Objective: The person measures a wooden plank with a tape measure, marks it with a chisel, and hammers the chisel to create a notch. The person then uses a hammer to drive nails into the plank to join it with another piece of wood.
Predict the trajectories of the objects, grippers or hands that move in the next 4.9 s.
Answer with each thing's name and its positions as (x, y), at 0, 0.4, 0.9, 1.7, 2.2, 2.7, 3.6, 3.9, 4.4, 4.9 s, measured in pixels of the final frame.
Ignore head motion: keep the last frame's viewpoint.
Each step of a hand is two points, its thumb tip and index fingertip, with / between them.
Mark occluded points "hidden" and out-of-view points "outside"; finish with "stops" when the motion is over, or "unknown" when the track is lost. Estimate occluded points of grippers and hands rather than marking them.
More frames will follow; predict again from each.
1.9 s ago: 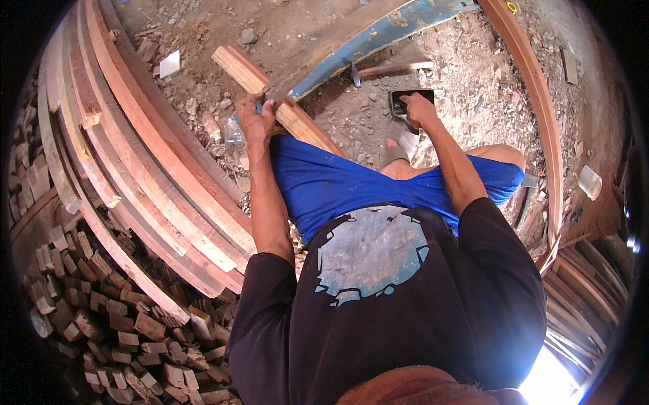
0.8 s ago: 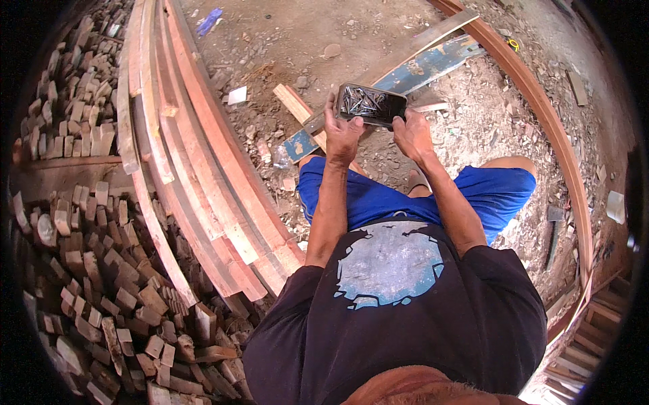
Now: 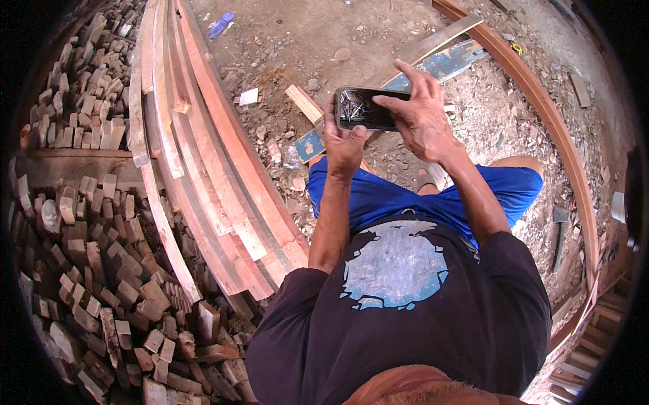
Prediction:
black rectangular nail container: (370, 109) (375, 112) (378, 112) (377, 114) (380, 119) (375, 124) (394, 124) (392, 123) (393, 124) (410, 127)
small metal nail: hidden hidden hidden hidden hidden hidden (423, 107) (424, 118) (420, 121) hidden
left hand: (363, 125)/(338, 94) (368, 129)/(341, 97) (370, 130)/(339, 96) (372, 139)/(347, 101) (370, 139)/(343, 101) (386, 145)/(365, 112) (381, 134)/(366, 109) (380, 134)/(364, 108) (380, 134)/(366, 109) (396, 134)/(388, 115)
right hand: (398, 117)/(384, 100) (403, 128)/(386, 109) (421, 125)/(420, 114) (376, 129)/(373, 117) (401, 128)/(398, 115) (388, 128)/(384, 121) (430, 105)/(415, 97) (430, 117)/(412, 101) (424, 121)/(414, 108) (431, 124)/(424, 117)

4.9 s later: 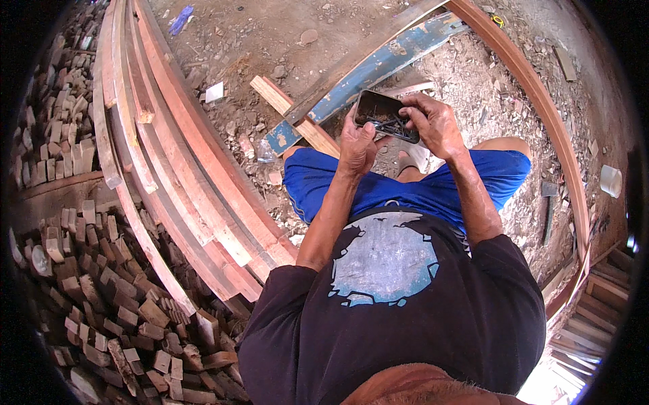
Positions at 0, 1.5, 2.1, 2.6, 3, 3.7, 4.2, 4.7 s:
black rectangular nail container: (387, 115) (419, 112) stops
wooden-handled hammer: (404, 91) (404, 91) (404, 91) (404, 91) (404, 91) (364, 96) (310, 104) (305, 104)
small metal nail: hidden (395, 99) (310, 119) (282, 118) (293, 117) (297, 115) stops
left hand: (373, 124)/(363, 101) (393, 100)/(393, 98) (309, 122)/(306, 118) (284, 118)/(282, 118) (291, 117)/(292, 117) (291, 115)/(292, 114) (296, 112)/(294, 111) (297, 113)/(294, 110)
right hand: (411, 111)/(402, 103) (418, 99)/(415, 97) (380, 89)/(381, 86) (368, 85)/(374, 81) (399, 99)/(397, 94) (374, 107)/(368, 93) (331, 117)/(315, 90) (326, 117)/(312, 95)

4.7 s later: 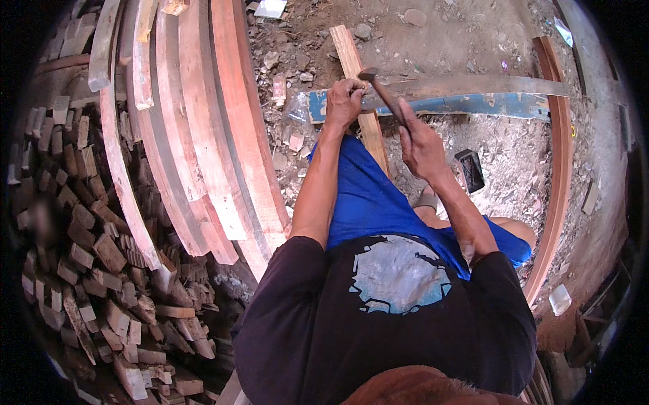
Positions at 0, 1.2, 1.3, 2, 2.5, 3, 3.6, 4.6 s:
wooden-handled hammer: (391, 104) (458, 120) (443, 113) (394, 106) (420, 107) (393, 108) (396, 110) (435, 162)
left hand: (361, 90)/(359, 86) (356, 95)/(353, 90) (358, 95)/(354, 89) (366, 116)/(354, 92) (367, 112)/(354, 88) (366, 113)/(354, 91) (367, 112)/(355, 87) (392, 113)/(379, 76)
right hand: (402, 130)/(403, 99) (451, 144)/(463, 123) (441, 141)/(451, 117) (403, 126)/(404, 93) (407, 129)/(416, 94) (406, 138)/(405, 111) (402, 131)/(402, 103) (427, 168)/(426, 164)

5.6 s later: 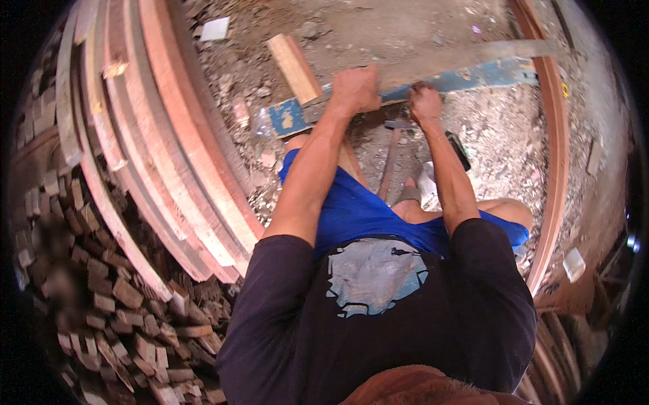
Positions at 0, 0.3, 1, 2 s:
small metal nail: hidden (413, 96) (339, 92) (327, 88)
left hand: (372, 98)/(367, 81) (385, 95)/(379, 67) (331, 107)/(323, 93) (332, 116)/(333, 101)
right hand: (411, 91)/(415, 87) (413, 96)/(419, 94) (346, 87)/(342, 87) (334, 85)/(334, 85)

